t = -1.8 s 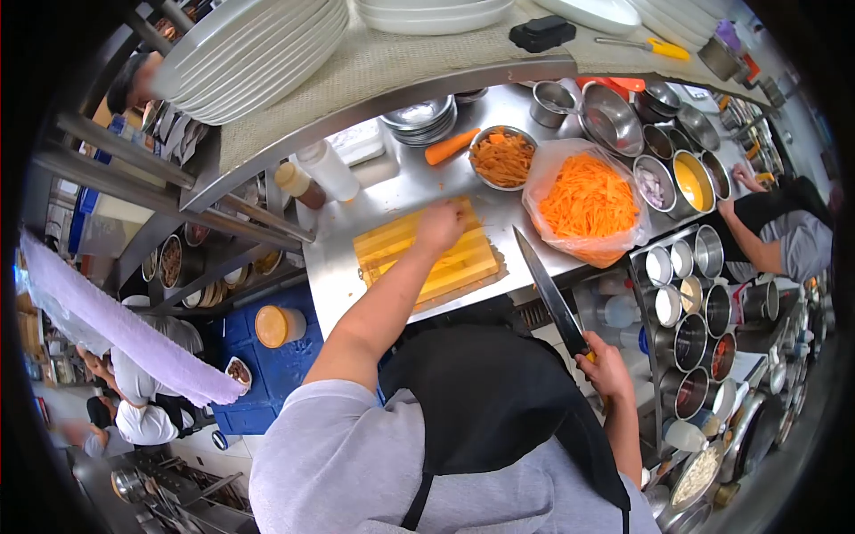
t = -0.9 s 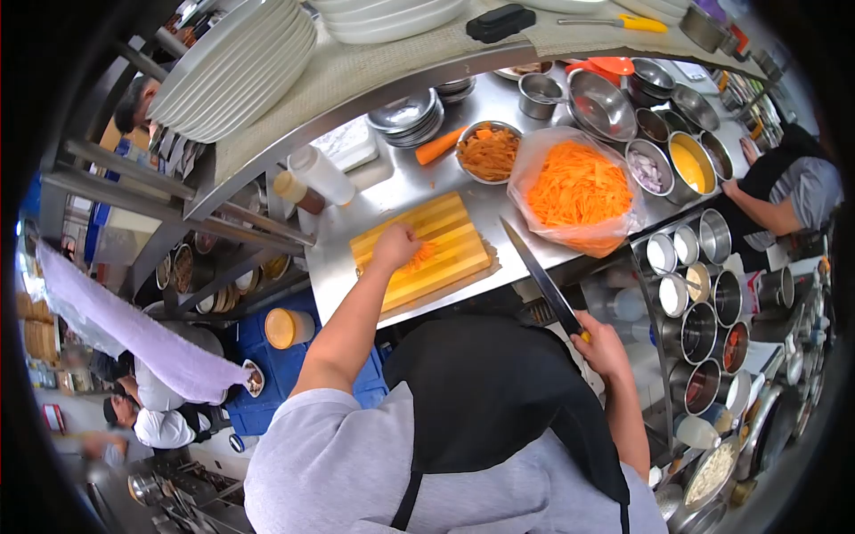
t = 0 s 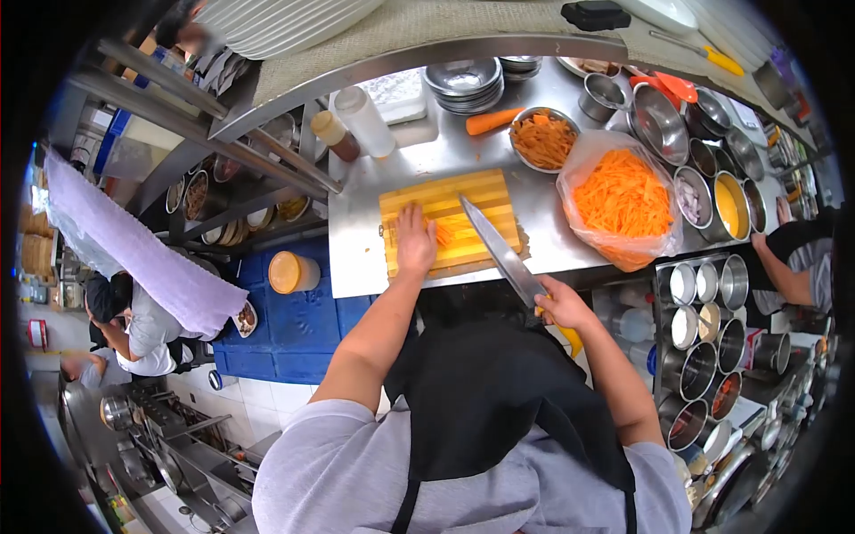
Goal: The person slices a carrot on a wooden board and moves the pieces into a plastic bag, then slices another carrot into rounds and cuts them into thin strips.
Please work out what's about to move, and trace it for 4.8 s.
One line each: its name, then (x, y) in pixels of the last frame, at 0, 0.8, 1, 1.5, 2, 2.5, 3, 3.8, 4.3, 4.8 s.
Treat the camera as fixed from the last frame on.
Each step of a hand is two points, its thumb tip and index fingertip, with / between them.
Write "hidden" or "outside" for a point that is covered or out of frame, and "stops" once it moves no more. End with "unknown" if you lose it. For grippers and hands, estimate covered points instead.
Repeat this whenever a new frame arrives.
large knife with yellow handle: (514, 270) (475, 298) (467, 300) (531, 293) (683, 346) (670, 313) (646, 270) (584, 266) (488, 223) (479, 231)
peeled carrot: (493, 121) (493, 121) (493, 121) (493, 121) (493, 121) (497, 119) (500, 118) (414, 237) (418, 223) (434, 224)
handful of carrot strips: (438, 236) (450, 235) (447, 235) (511, 195) (632, 197) hidden hidden hidden hidden hidden
left hand: (432, 224)/(419, 205) (449, 222)/(448, 206) (446, 222)/(447, 207) (512, 191)/(516, 169) (646, 198)/(652, 182) (524, 123)/(529, 117) (493, 141)/(479, 122) (399, 261)/(394, 241) (404, 233)/(411, 217) (446, 235)/(454, 224)
right hand: (534, 299)/(529, 285) (480, 309)/(479, 301) (469, 314)/(469, 302) (532, 311)/(534, 293) (673, 384)/(675, 370) (667, 358)/(668, 341) (652, 329)/(654, 309) (605, 308)/(602, 293) (524, 257)/(522, 245) (518, 263)/(511, 250)

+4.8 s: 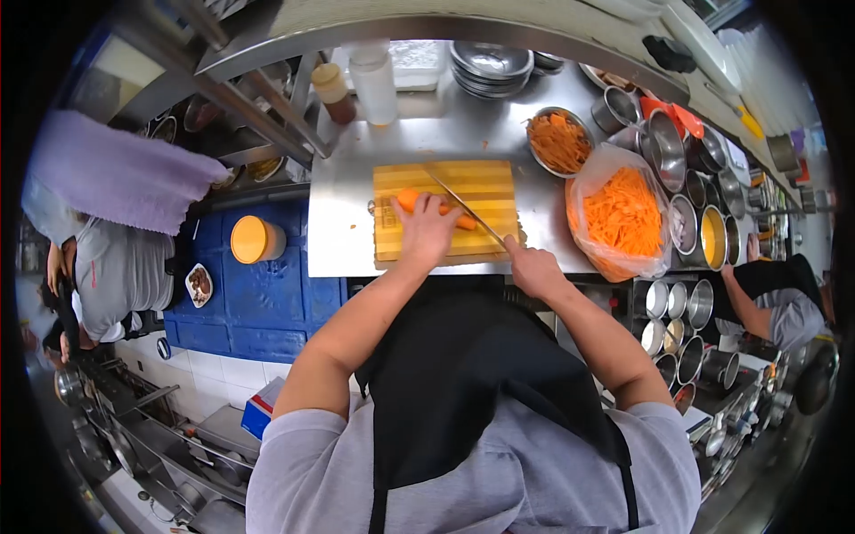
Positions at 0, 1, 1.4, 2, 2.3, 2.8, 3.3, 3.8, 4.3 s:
large knife with yellow handle: (484, 224) (474, 218) (473, 218) (476, 223) (468, 217) (470, 220) (468, 223) (452, 210) (467, 224)
left hand: (450, 224)/(459, 213) (449, 222)/(459, 213) (448, 223)/(458, 211) (446, 223)/(453, 213) (446, 220)/(452, 213) (443, 219)/(448, 213) (439, 219)/(449, 212) (437, 218)/(444, 212) (437, 216)/(441, 210)
right hand: (520, 264)/(514, 249) (512, 259)/(505, 243) (509, 259)/(504, 245) (517, 266)/(510, 248) (507, 259)/(500, 240) (510, 259)/(503, 244) (503, 257)/(496, 244) (489, 251)/(484, 239) (507, 263)/(502, 248)

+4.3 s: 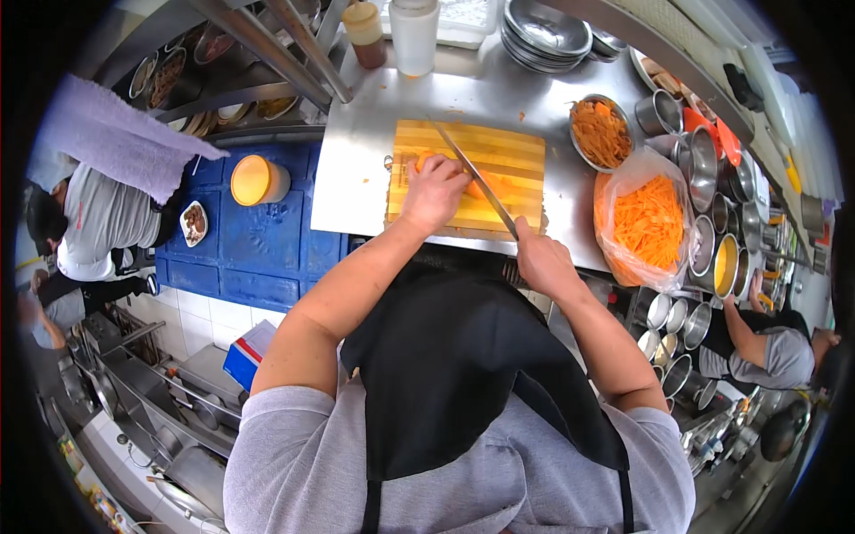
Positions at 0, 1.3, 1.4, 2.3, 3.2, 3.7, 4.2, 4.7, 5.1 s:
large knife with yellow handle: (493, 200) (475, 182) (478, 186) (477, 180) (477, 188) (476, 185) (466, 178) (471, 181) (474, 181)
left hand: (461, 185)/(466, 179) (460, 184)/(463, 177) (458, 184)/(461, 178) (456, 184)/(458, 175) (455, 184)/(459, 175) (453, 179)/(456, 173) (453, 180)/(456, 175) (447, 179)/(450, 170) (447, 178)/(449, 167)
right hand: (527, 250)/(525, 233) (506, 228)/(502, 210) (513, 239)/(509, 220) (513, 240)/(510, 220) (512, 242)/(508, 225) (511, 238)/(508, 223) (488, 227)/(489, 214) (502, 227)/(501, 215) (503, 228)/(508, 219)

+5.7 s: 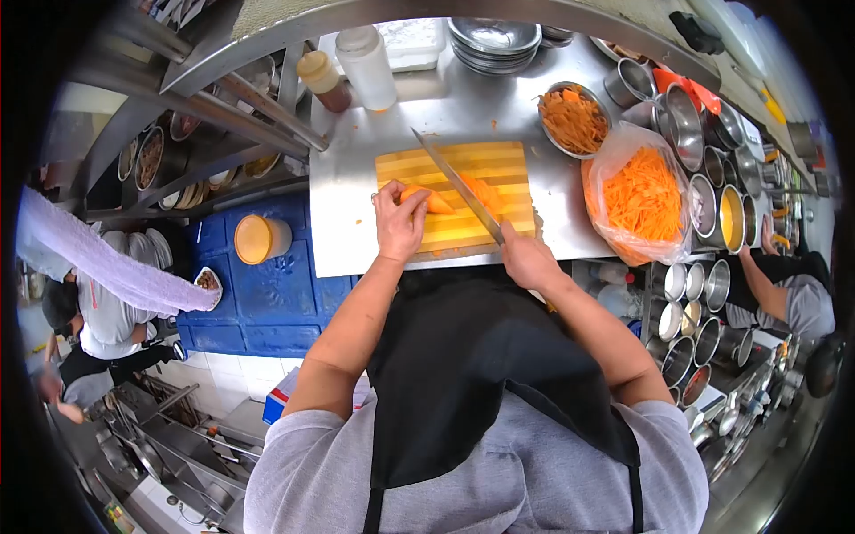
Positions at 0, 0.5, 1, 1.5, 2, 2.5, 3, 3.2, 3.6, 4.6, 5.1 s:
large knife with yellow handle: (473, 203) (450, 203) (450, 202) (446, 198) (437, 193) (448, 204) (442, 196) (448, 204) (434, 193) (435, 195) (443, 206)
right hand: (510, 250)/(510, 238) (496, 250)/(492, 234) (494, 250)/(488, 236) (492, 243)/(485, 230) (477, 236)/(471, 221) (494, 250)/(489, 238) (477, 238)/(478, 225) (485, 249)/(489, 237) (471, 234)/(467, 222) (476, 233)/(471, 222) (483, 249)/(477, 235)

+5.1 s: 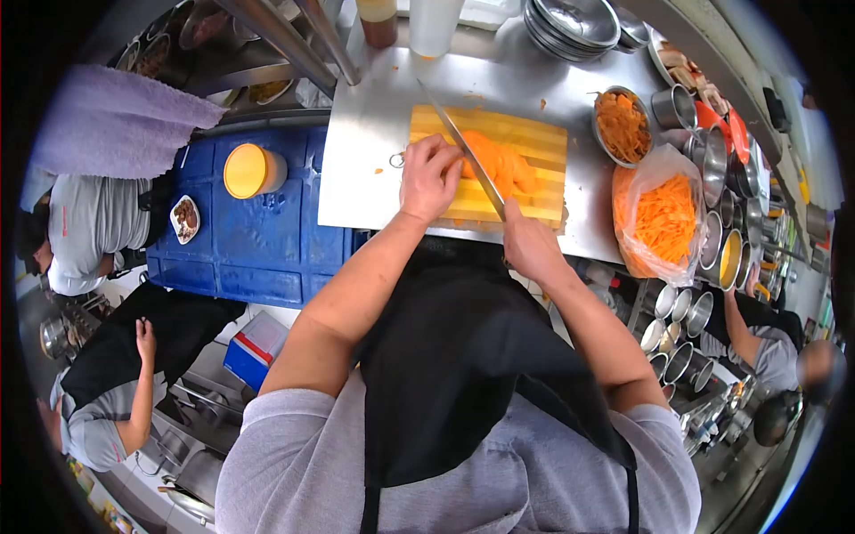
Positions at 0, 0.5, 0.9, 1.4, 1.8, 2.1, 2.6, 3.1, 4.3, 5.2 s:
large knife with yellow handle: (481, 176) (483, 176) (470, 163) (476, 168) (461, 153) (471, 162) (459, 155) (468, 163) (458, 156) (463, 162)
right hand: (514, 231)/(511, 215) (522, 232)/(517, 214) (504, 219)/(501, 203) (516, 228)/(511, 210) (495, 206)/(494, 191) (511, 222)/(508, 204) (492, 207)/(490, 192) (509, 222)/(506, 203) (493, 206)/(489, 188) (500, 213)/(496, 198)

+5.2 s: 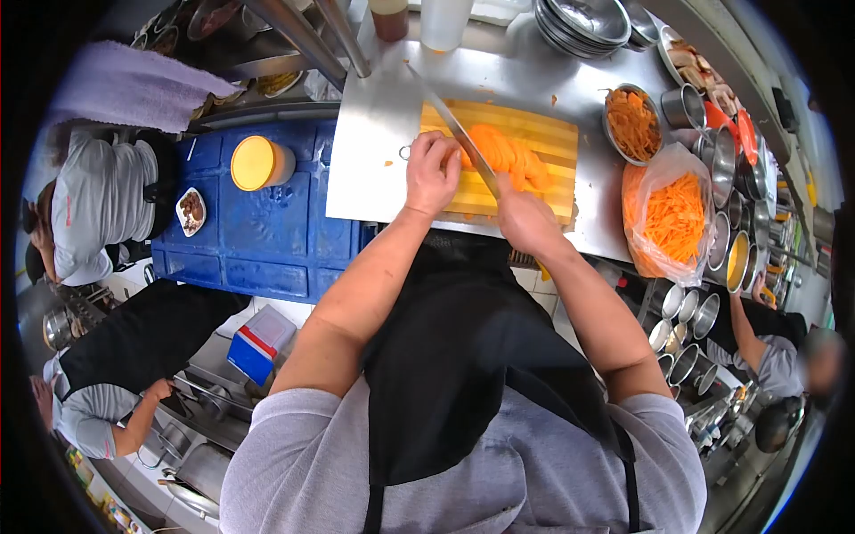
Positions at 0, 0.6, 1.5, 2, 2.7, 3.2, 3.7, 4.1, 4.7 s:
large knife with yellow handle: (474, 155) (476, 161) (475, 160) (468, 159) (468, 161) (472, 143) (473, 145) (473, 155) (504, 153)
left hand: (455, 153)/(454, 147) (455, 152)/(454, 145) (453, 156)/(454, 147) (452, 153)/(450, 150) (458, 177)/(457, 147) (467, 165)/(462, 125) (462, 172)/(456, 149) (460, 174)/(449, 146) (459, 168)/(446, 145)
right hand: (511, 208)/(507, 193) (513, 215)/(510, 200) (514, 218)/(511, 202) (492, 214)/(490, 181) (488, 206)/(487, 183) (480, 188)/(476, 159) (507, 189)/(500, 170) (501, 192)/(494, 171) (515, 191)/(517, 170)

